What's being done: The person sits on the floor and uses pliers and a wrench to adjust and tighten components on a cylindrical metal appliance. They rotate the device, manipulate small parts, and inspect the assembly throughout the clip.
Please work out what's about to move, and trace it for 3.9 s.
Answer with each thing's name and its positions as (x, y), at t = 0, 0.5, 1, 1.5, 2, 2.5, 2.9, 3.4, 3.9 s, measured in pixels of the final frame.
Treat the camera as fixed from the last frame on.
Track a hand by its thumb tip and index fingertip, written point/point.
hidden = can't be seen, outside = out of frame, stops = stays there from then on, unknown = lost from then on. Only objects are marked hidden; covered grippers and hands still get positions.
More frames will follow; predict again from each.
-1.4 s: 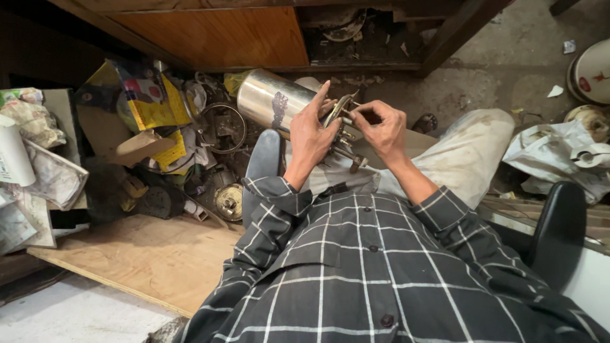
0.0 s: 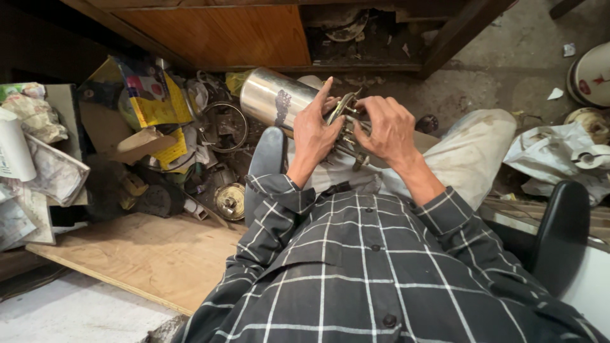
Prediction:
right hand: (355, 123)/(359, 107) (352, 125)/(357, 105) (353, 120)/(355, 104) (347, 107)/(355, 109) (349, 115)/(355, 107) (350, 108)/(356, 108) stops

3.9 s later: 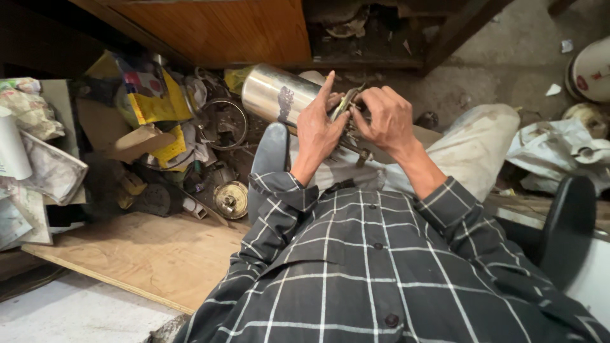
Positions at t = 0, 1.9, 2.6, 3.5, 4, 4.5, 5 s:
red-handled pliers: hidden hidden (397, 125) (392, 149) (395, 131) (395, 127) (392, 139)

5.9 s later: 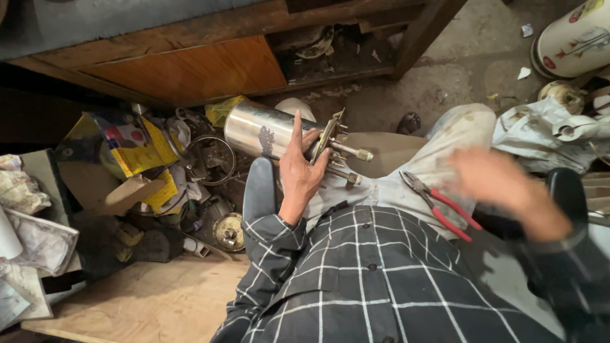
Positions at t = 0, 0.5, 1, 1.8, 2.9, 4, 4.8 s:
red-handled pliers: (437, 203) (437, 203) (437, 203) (437, 203) hidden (419, 174) (373, 155)
metal ring wrench: hidden hidden (369, 45) (309, 144) (307, 142) (312, 144) (312, 142)
left hand: (328, 151)/(294, 111) (331, 150)/(296, 109) (328, 151)/(286, 108) (329, 150)/(308, 124) (324, 144)/(289, 102) (324, 145)/(301, 106) (324, 143)/(299, 104)
right hand: (443, 180)/(445, 165) (432, 16)/outside (384, 52)/(380, 38) (311, 137)/(292, 126) (320, 138)/(309, 130) (427, 206)/(419, 197) (383, 175)/(381, 155)

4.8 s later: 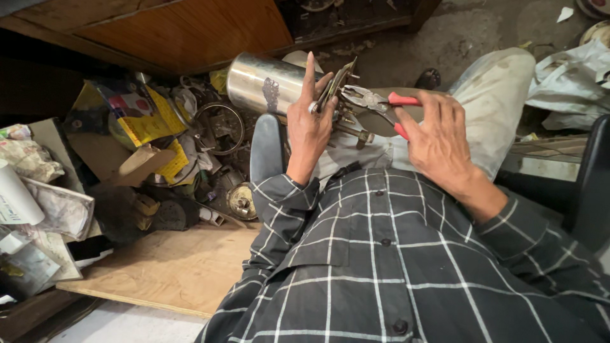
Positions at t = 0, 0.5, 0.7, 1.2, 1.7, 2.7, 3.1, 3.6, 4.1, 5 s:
red-handled pliers: (389, 107) (392, 118) (392, 121) (392, 123) (393, 118) (391, 116) (392, 108) (394, 108) (389, 119) (391, 111)
metal ring wrench: (321, 97) (332, 69) (331, 64) (316, 76) stops
left hand: (335, 99)/(306, 53) (333, 101)/(299, 49) (339, 93)/(309, 43) (331, 75)/(328, 63) (332, 72)/(327, 56) (334, 73)/(330, 66) stops
right hand: (400, 132)/(398, 110) (416, 130)/(401, 136) (413, 134)/(397, 140) (415, 135)/(407, 140) (416, 144)/(410, 127) (413, 141)/(387, 132) (403, 132)/(403, 107) (416, 119)/(404, 101) (407, 144)/(391, 145) (404, 130)/(403, 109)

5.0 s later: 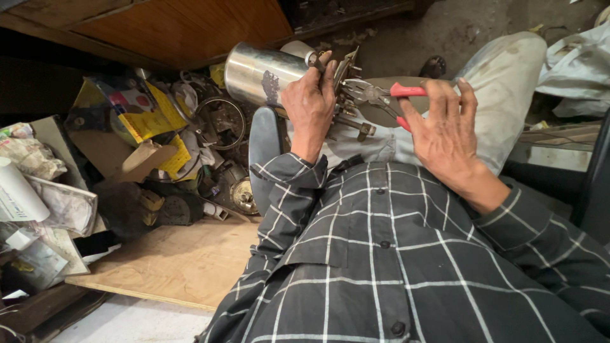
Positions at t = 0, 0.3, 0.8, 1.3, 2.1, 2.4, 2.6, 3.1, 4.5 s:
red-handled pliers: (391, 101) (393, 105) (399, 112) (402, 101) (389, 115) (398, 113) (395, 100) (393, 104) (390, 116)
right hand: (406, 121)/(405, 99) (408, 125)/(402, 109) (427, 142)/(415, 120) (424, 125)/(417, 99) (420, 138)/(400, 141) (424, 141)/(411, 124) (410, 122)/(407, 97) (408, 126)/(404, 113) (414, 139)/(391, 137)

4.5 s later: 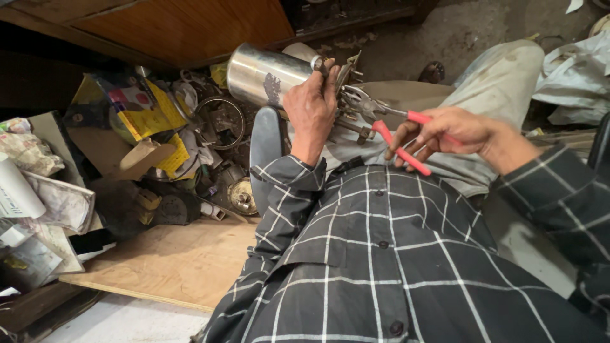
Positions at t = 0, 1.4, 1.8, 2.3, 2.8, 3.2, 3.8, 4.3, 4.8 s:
steel cylindrical tank with pipe fittings: (278, 83) (284, 74) (287, 67) (280, 77) (277, 81) stops
red-handled pliers: (390, 119) (405, 96) (417, 86) (410, 110) (405, 104) (395, 105) (392, 117) (399, 110) (390, 111)
metal ring wrench: (322, 71) (338, 48) (349, 34) (341, 57) (328, 63) (326, 67) (323, 71) stops
left hand: (336, 69)/(332, 66) (351, 57)/(345, 53) (359, 46)/(349, 42) (351, 61)/(344, 55) (339, 64)/(333, 58) (339, 64)/(333, 58) (337, 67)/(332, 64) stops
right hand: (412, 142)/(390, 140) (427, 120)/(420, 119) (445, 106)/(423, 110) (430, 133)/(419, 106) (424, 129)/(419, 102) (416, 133)/(407, 102) (422, 134)/(406, 138) (421, 137)/(411, 108) (410, 143)/(399, 108)

